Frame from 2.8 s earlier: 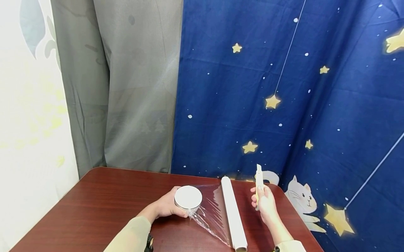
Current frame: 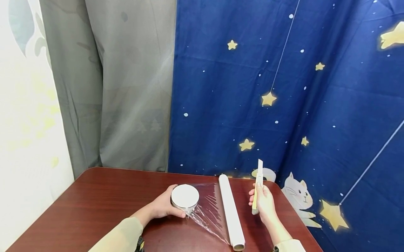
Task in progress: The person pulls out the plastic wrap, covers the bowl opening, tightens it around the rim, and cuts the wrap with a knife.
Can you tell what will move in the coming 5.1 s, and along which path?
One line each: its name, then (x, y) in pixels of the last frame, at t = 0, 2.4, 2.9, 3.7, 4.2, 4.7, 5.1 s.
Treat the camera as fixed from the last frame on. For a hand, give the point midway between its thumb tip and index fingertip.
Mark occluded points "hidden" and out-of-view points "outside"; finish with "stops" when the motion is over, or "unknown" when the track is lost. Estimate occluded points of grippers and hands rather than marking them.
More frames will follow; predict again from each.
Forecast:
pale yellow utility knife: (258, 186) (226, 182) (225, 184) (222, 186) (220, 188) stops
left hand: (177, 200) (204, 190) (206, 187) stops
right hand: (253, 184) (223, 186) (222, 185) (219, 188) (217, 190) stops

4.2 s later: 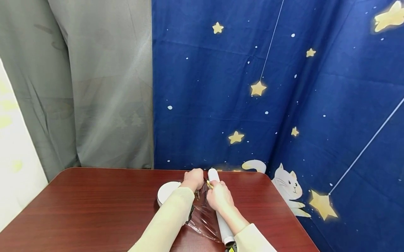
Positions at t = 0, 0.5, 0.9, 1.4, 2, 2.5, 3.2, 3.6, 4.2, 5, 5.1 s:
pale yellow utility knife: (210, 185) (207, 183) (208, 185) (207, 184) (209, 186) (208, 185) (209, 189) (212, 188) (215, 188) (216, 190) (216, 191)
right hand: (207, 187) (205, 189) (206, 190) (205, 189) (205, 192) (205, 190) (207, 192) (209, 189) (213, 189) (214, 191) (214, 192)

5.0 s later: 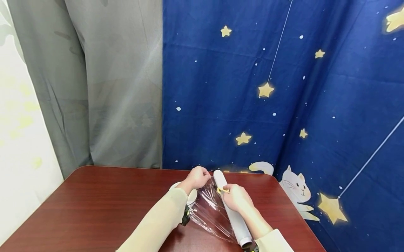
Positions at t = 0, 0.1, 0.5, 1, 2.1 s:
pale yellow utility knife: (223, 190) (223, 191) (224, 196) (226, 199) (234, 220)
right hand: (221, 191) (221, 192) (222, 196) (225, 200) (234, 220)

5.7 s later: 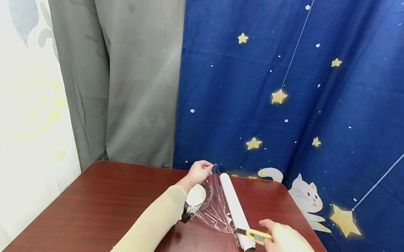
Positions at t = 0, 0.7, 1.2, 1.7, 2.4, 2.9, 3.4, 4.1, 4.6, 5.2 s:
pale yellow utility knife: (258, 236) (253, 213) (258, 200) (258, 197) (261, 194) (263, 195) (265, 196) (264, 196) (261, 199) (257, 201)
left hand: (208, 168) (206, 168) (204, 167) (191, 165) (175, 177) (179, 187) (183, 198) stops
right hand: (257, 240) (254, 219) (255, 207) (254, 205) (259, 203) (260, 203) (260, 200) (258, 199) (253, 199) (250, 200)

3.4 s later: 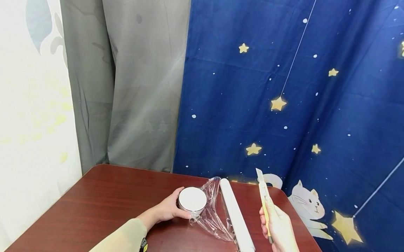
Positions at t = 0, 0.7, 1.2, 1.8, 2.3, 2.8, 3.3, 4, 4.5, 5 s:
pale yellow utility knife: (265, 202) (264, 201) (261, 204) (257, 206) (256, 208) (257, 209) (265, 207) (270, 210) (271, 216) (269, 215)
right hand: (260, 206) (258, 204) (253, 204) (250, 205) (249, 209) (250, 211) (256, 210) (267, 211) (267, 218) (267, 212)

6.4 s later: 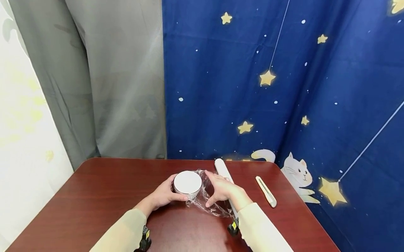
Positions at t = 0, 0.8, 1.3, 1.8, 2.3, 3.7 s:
clear plastic wrap sheet: (208, 196) (203, 195) (198, 197) stops
right hand: (202, 188) (200, 193) (197, 190) (196, 192) (190, 202) (198, 186)

